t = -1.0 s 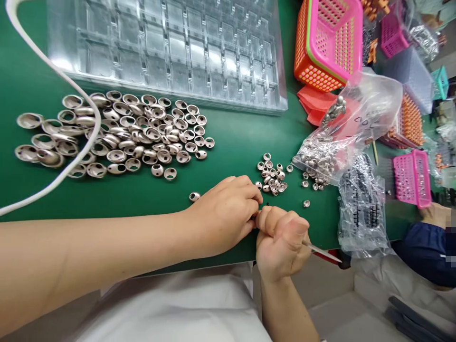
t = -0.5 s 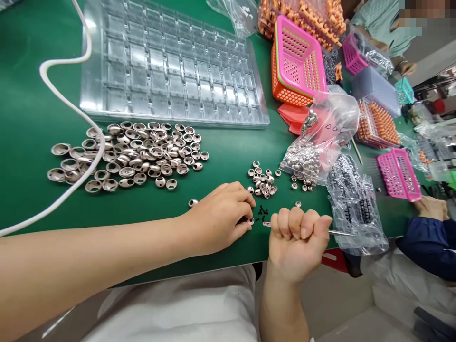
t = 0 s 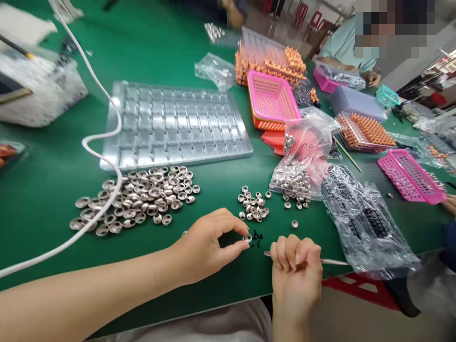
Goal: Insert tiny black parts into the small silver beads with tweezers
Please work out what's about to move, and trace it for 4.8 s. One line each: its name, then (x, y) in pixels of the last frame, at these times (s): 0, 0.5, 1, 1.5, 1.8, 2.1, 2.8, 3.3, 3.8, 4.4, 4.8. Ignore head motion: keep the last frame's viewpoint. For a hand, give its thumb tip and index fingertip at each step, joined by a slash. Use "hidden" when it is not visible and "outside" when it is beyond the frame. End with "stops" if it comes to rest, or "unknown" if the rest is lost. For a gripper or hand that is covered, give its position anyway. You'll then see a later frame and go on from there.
metal tweezers: (306, 258) (307, 266) (277, 275) (280, 281) (280, 280) (279, 279) (281, 275) (288, 269) (287, 271) (285, 264) (301, 257)
small silver bead: (247, 238) (244, 229) (252, 250) (255, 256) (256, 256) (255, 257) (257, 256) (256, 252) (255, 252) (250, 253) (248, 255)
left hand: (245, 242)/(248, 239) (243, 234)/(245, 231) (246, 256)/(254, 253) (250, 262)/(258, 259) (250, 262)/(260, 260) (251, 263)/(260, 262) (254, 260)/(258, 262) (264, 259)/(254, 269) (262, 256)/(252, 268) (248, 256)/(249, 258) (229, 254)/(237, 252)
right hand: (317, 246)/(301, 268) (314, 251)/(295, 270) (260, 263)/(258, 254) (260, 264)/(257, 258) (260, 263)/(258, 258) (261, 266)/(258, 259) (261, 263)/(259, 259) (260, 257)/(257, 257) (260, 257)/(256, 258) (263, 258)/(259, 255) (287, 247)/(272, 244)

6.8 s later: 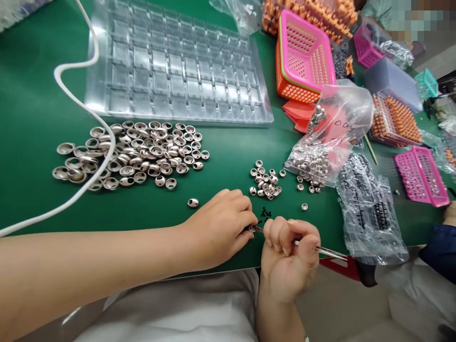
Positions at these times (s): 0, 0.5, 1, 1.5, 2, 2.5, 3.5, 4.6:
metal tweezers: (299, 242) (304, 250) (300, 246) (297, 244) (295, 239) (292, 242) (299, 238) (302, 234)
right hand: (311, 237)/(290, 230) (314, 245)/(298, 232) (310, 239)/(293, 227) (312, 241)/(280, 241) (310, 228)/(284, 250) (300, 225)/(278, 250) (318, 224)/(291, 247) (334, 222)/(305, 245)

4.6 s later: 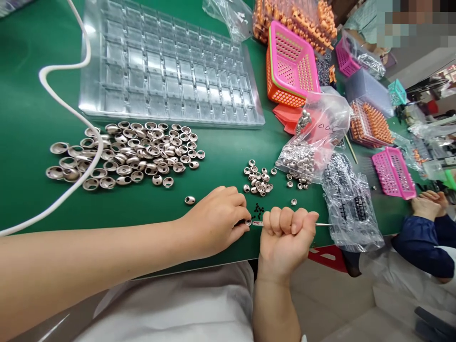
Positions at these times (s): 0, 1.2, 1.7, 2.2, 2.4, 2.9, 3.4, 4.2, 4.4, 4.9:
metal tweezers: (292, 224) (312, 233) (311, 232) (310, 231) (310, 232) (311, 233) (311, 233) (314, 234) stops
left hand: (247, 225)/(248, 224) (247, 224)/(251, 224) (247, 225)/(252, 224) (246, 224)/(250, 223) (245, 225)/(250, 223) (244, 227)/(251, 221) (246, 225)/(251, 222) (237, 223)/(235, 223) (210, 205)/(208, 209) (195, 199)/(200, 198)
right hand: (319, 212)/(295, 234) (336, 227)/(312, 242) (337, 226)/(312, 241) (337, 227)/(311, 242) (337, 227)/(311, 242) (337, 227)/(312, 242) (338, 228)/(312, 243) (336, 226)/(311, 241) (333, 226)/(311, 241) (329, 226)/(310, 242)

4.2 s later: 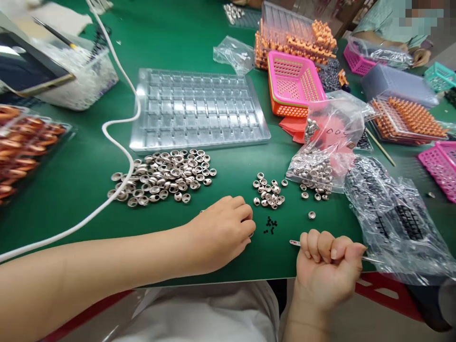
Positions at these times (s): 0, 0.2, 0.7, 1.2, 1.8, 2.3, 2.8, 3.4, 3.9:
metal tweezers: (336, 252) (335, 251) (337, 255) (337, 253) (337, 253) (336, 253) (326, 240) (311, 248) (331, 256)
small silver bead: (256, 201) (256, 201) (256, 201) (255, 205) (254, 210) (251, 219) (248, 229) stops
left hand: (247, 237)/(246, 237) (220, 218)/(219, 222) (207, 212)/(212, 211) (253, 209)/(259, 203) (247, 212)/(252, 214) (250, 231)/(252, 238) (243, 233)/(251, 227) (243, 232)/(251, 233) (244, 240)/(253, 232)
right hand: (363, 243)/(333, 260) (360, 243)/(333, 260) (354, 243)/(332, 262) (357, 242)/(333, 261) (356, 244)/(332, 262) (358, 244)/(332, 263) (339, 236)/(342, 211) (320, 232)/(319, 207) (317, 232)/(313, 207)

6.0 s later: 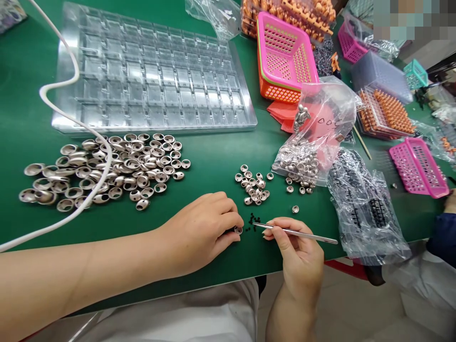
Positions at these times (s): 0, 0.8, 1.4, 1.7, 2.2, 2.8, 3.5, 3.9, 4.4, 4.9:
small silver bead: (238, 229) (237, 232) (240, 240) (240, 240) (241, 243) (242, 243) (243, 242) stops
left hand: (237, 232)/(240, 232) (236, 232)/(238, 234) (238, 238)/(243, 241) (239, 239)/(242, 242) (241, 242)/(243, 244) (241, 243)/(244, 246) (240, 241)/(241, 247) stops
right hand: (274, 227)/(274, 224) (274, 232)/(275, 228) (270, 231)/(271, 229) (271, 232)/(272, 229) (270, 233)/(270, 231) (269, 234)/(268, 235) stops

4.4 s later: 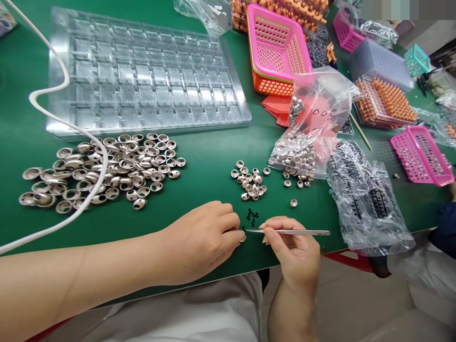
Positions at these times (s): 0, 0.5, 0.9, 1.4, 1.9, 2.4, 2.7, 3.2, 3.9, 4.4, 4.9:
metal tweezers: (288, 232) (290, 233) (291, 249) (294, 242) (294, 239) (286, 239) (292, 235) (288, 234) (287, 234) (290, 238) (286, 255)
small silver bead: (242, 237) (241, 235) (236, 225) (236, 227) (236, 224) (236, 230) (234, 229) (236, 229) (235, 229) (231, 229) hidden
left hand: (240, 238)/(240, 244) (239, 237)/(238, 241) (227, 231)/(235, 228) (236, 233)/(232, 230) (235, 230)/(233, 231) (234, 227)/(237, 232) (235, 239)/(239, 239) (237, 241)/(239, 235) (239, 240)/(239, 234) stops
right hand: (267, 227)/(265, 230) (268, 228)/(267, 229) (265, 239)/(265, 236) (270, 234)/(270, 235) (270, 234)/(270, 234) (269, 233)/(267, 234) (272, 228)/(272, 225) (268, 228)/(267, 227) (266, 229)/(266, 226) (267, 233)/(268, 229) (263, 241)/(264, 238)

